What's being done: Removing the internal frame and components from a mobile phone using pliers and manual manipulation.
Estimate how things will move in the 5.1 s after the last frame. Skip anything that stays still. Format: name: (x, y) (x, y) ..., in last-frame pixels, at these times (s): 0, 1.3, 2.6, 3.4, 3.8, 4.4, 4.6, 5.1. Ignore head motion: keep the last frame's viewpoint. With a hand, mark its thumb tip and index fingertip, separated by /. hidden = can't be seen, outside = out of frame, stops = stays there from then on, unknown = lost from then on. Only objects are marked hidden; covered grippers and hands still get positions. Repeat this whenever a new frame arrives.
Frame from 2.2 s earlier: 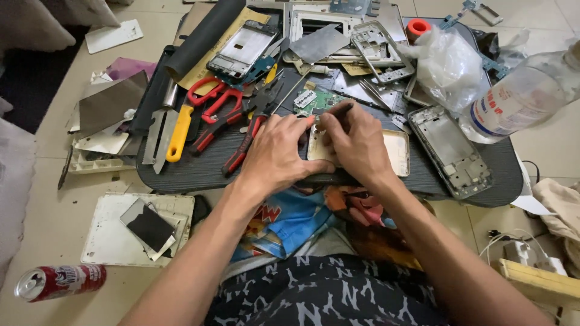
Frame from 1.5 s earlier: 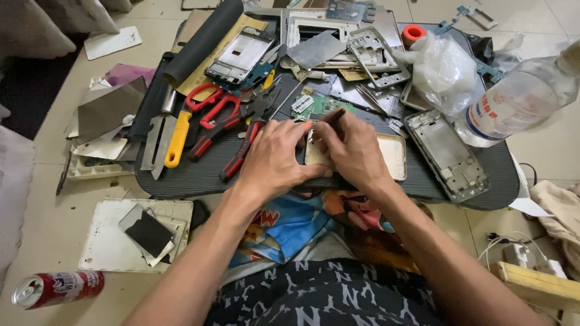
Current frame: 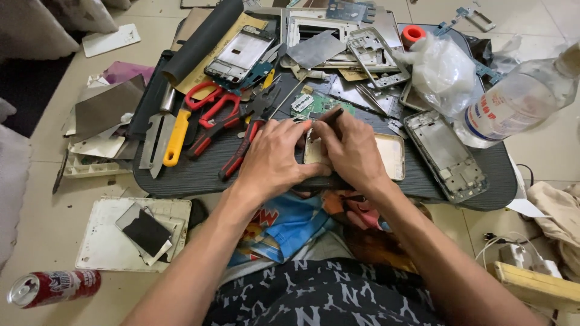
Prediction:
thin black screwdriver: (326, 119) (353, 105) (325, 112) (329, 111) (328, 114) stops
right hand: (319, 123)/(318, 130) (347, 100)/(342, 106) (316, 114)/(321, 119) (323, 108)/(326, 119) (320, 113)/(327, 124) (313, 125)/(318, 124) (317, 124)/(322, 119) (317, 125)/(323, 123)

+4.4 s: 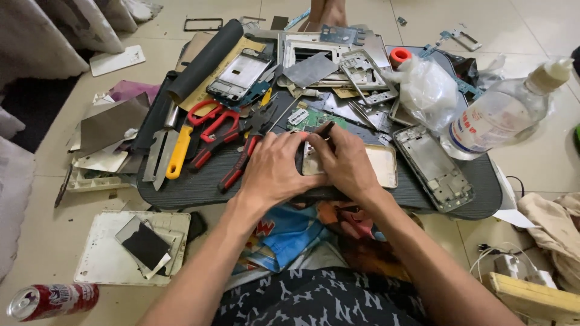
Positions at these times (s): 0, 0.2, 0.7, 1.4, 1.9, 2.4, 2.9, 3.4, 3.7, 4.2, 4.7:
red and black pliers: (241, 135) (241, 135) (241, 135) (241, 135) (241, 135) (248, 133) (244, 135) (276, 138) (279, 146) (282, 148) (306, 145)
left hand: (330, 177)/(306, 139) (329, 174)/(307, 138) (334, 176)/(306, 139) (334, 175)/(308, 139) (332, 179)/(306, 141) (261, 156)/(231, 131) (251, 147)/(232, 128) (283, 155)/(271, 137) (287, 156)/(272, 144) (290, 158)/(273, 144) (314, 161)/(300, 151)
right hand: (309, 140)/(313, 139) (312, 139)/(317, 135) (312, 140)/(317, 138) (315, 134)/(317, 133) (308, 143)/(312, 139) (305, 142)/(312, 139) (303, 142)/(309, 145) (312, 134)/(312, 140) (316, 136)/(318, 135) (312, 141)/(314, 139) (304, 148)/(314, 151)

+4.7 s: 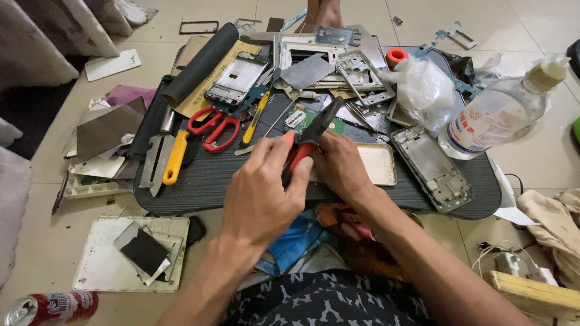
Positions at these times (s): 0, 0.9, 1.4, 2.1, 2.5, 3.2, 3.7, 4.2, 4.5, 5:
red and black pliers: (302, 147) (301, 147) (298, 145) (295, 146) (279, 156) (288, 150) (294, 142) (298, 151) (292, 151) (253, 139)
left hand: (310, 162)/(297, 152) (306, 163)/(294, 139) (300, 161)/(288, 131) (301, 165)/(285, 132) (280, 187)/(267, 150) (293, 160)/(294, 165) (308, 153)/(312, 174) (307, 160)/(300, 165) (298, 160)/(295, 169) (269, 152)/(245, 135)

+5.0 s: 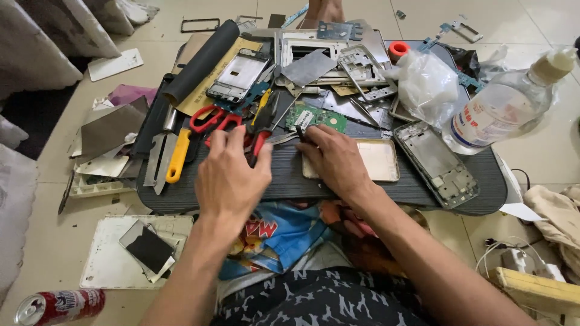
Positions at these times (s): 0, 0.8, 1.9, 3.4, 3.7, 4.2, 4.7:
gold phone back cover: (351, 159) (350, 159) (358, 151) (340, 160) (334, 161) (327, 157) (326, 159)
metal tweezers: (280, 139) (286, 137) (286, 135) (333, 135) (320, 126) stops
left hand: (268, 149)/(244, 132) (280, 136)/(283, 140) (279, 140)/(276, 131) (335, 136)/(335, 140) (330, 129)/(326, 122) (324, 134)/(324, 131) (326, 134)/(326, 130)
right hand: (297, 144)/(306, 143) (298, 152)/(302, 145) (343, 136)/(354, 116) (370, 115)/(347, 132) (347, 131)/(350, 115) (350, 133)/(347, 120) (356, 132)/(354, 121)

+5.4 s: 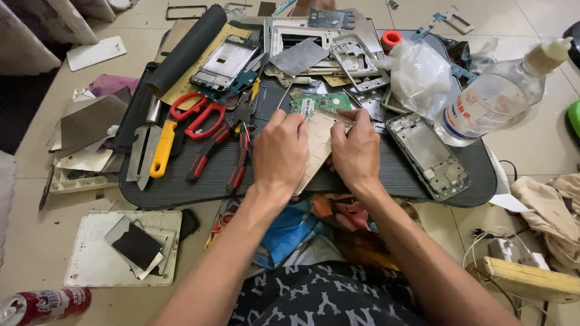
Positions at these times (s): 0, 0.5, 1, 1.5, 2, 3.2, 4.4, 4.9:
gold phone back cover: (314, 150) (309, 151) (313, 149) (303, 153) (309, 151) (328, 171) stops
metal tweezers: (302, 120) (293, 120) (294, 121) (294, 122) (295, 123) (310, 140) (313, 134) (313, 134)
left hand: (303, 125)/(304, 124) (302, 119)/(304, 125) (299, 122)/(303, 124) (298, 123)/(302, 122) (305, 129)/(296, 122) (314, 141)/(312, 144) (313, 136)/(313, 134) (310, 134)/(312, 135)
right hand: (346, 123)/(346, 115) (339, 124)/(341, 117) (337, 125)/(339, 118) (336, 126)/(338, 117) (339, 124)/(341, 117) (351, 138)/(352, 128) (346, 136)/(346, 125) (346, 136)/(346, 125)

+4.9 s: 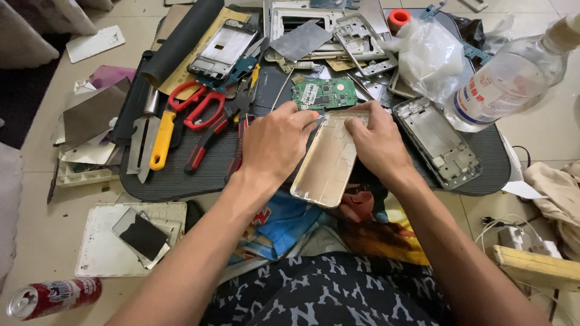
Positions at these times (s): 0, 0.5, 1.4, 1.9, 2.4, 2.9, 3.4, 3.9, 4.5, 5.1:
gold phone back cover: (328, 158) (331, 158) (330, 159) (332, 159) (331, 158) (331, 157) (331, 158) (331, 156) (336, 152) (349, 155)
metal tweezers: (314, 121) (313, 122) (311, 123) (308, 118) (307, 122) (304, 117) (313, 119) (311, 119) (295, 116) (298, 116)
left hand: (311, 122)/(314, 123) (310, 114)/(316, 122) (310, 127)/(313, 122) (309, 120)/(315, 122) (311, 128)/(313, 123) (308, 122)/(313, 119) (310, 119)/(315, 120) (311, 121)/(314, 123) (306, 113)/(304, 106) (301, 124)/(303, 110)
right hand: (349, 123)/(350, 112) (349, 123)/(348, 111) (348, 124)/(348, 114) (349, 122)/(350, 113) (348, 122)/(350, 112) (348, 123)/(349, 113) (345, 125)/(347, 115) (345, 126)/(348, 115) (342, 116)/(343, 100) (333, 117)/(341, 96)

